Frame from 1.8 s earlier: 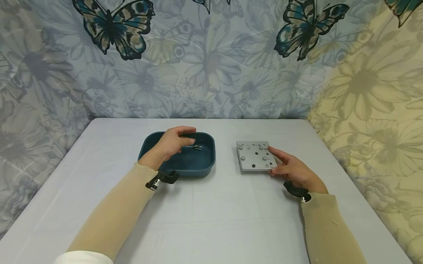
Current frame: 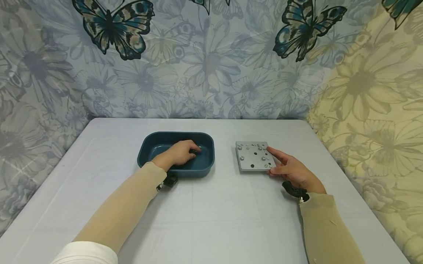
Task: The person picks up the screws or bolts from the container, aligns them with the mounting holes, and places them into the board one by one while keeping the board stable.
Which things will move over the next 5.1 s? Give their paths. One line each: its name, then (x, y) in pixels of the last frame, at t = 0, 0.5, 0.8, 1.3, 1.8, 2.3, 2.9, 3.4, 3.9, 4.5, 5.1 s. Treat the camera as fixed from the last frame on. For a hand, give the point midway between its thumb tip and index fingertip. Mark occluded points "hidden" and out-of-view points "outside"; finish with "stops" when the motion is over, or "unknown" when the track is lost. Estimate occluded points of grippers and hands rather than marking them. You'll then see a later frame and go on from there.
small silver screw: hidden hidden hidden (195, 153) (191, 148) (198, 142) (222, 137) (244, 138) (252, 141) stops
left hand: (204, 153) (203, 155) (202, 155) (200, 155) (200, 150) (205, 143) (230, 138) (251, 139) (259, 140) stops

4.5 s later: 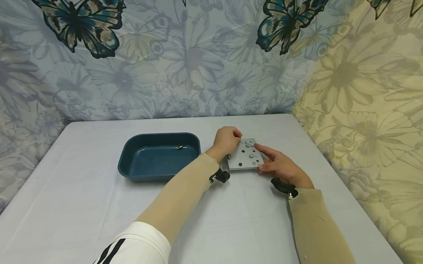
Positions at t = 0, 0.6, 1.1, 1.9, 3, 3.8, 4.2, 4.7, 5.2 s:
left hand: (247, 137) (247, 138) (246, 139) (206, 126) (186, 150) (188, 152) (187, 153) (186, 151) (185, 143)

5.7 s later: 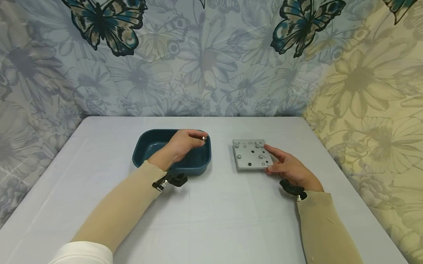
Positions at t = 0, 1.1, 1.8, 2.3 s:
small silver screw: (204, 138) (249, 145) (254, 147) (254, 149)
left hand: (212, 139) (257, 145) (261, 148) (261, 149)

